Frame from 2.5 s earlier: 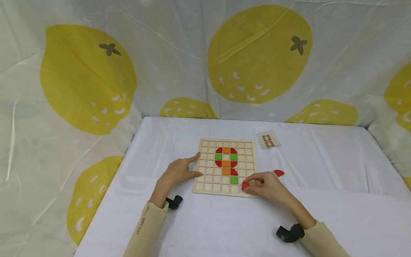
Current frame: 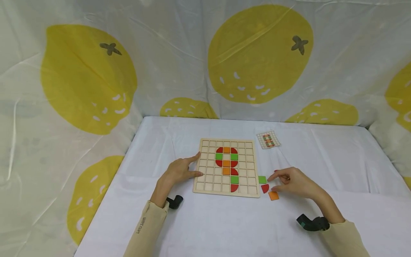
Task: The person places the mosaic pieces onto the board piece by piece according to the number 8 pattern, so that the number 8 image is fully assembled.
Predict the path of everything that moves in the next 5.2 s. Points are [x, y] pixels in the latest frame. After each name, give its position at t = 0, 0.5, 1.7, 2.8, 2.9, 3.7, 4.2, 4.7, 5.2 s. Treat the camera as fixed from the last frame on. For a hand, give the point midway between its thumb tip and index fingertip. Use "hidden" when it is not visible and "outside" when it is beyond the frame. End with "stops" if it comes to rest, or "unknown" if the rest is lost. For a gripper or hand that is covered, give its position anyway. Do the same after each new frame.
orange square mosaic piece: [274, 196] [273, 195] [252, 187] [228, 187] stops
right hand: [267, 187] [272, 197] [251, 190] [226, 190] [225, 190] [223, 190] [252, 181] [261, 189] [261, 191]

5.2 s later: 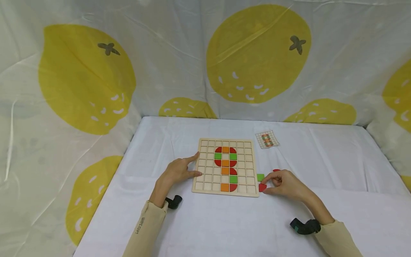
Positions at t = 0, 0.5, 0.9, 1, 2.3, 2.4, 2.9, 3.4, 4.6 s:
red quarter-circle mosaic piece: [262, 187] [262, 183] [242, 186] [236, 187] [218, 188] stops
right hand: [260, 190] [260, 186] [238, 189] [231, 190] [214, 190] [214, 190] [216, 191] [214, 191] [213, 188]

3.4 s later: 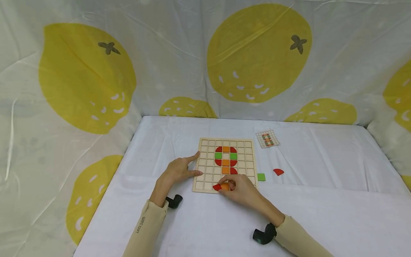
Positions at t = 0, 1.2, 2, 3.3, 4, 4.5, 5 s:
green square mosaic piece: [261, 177] [261, 177] [261, 177] [250, 173] [219, 178] stops
right hand: [214, 190] [214, 188] [245, 177] [248, 176] [217, 180] stops

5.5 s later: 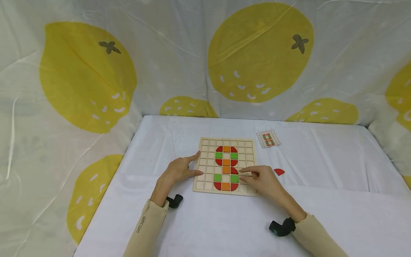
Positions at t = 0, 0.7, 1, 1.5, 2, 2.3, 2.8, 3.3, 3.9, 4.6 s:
red quarter-circle mosaic piece: [279, 171] [278, 171] [274, 171] [272, 171] [256, 169] [235, 170] [223, 170] [220, 170] stops
right hand: [236, 177] [277, 173] [272, 173] [270, 173] [254, 171] [232, 171] [219, 171] [216, 170] stops

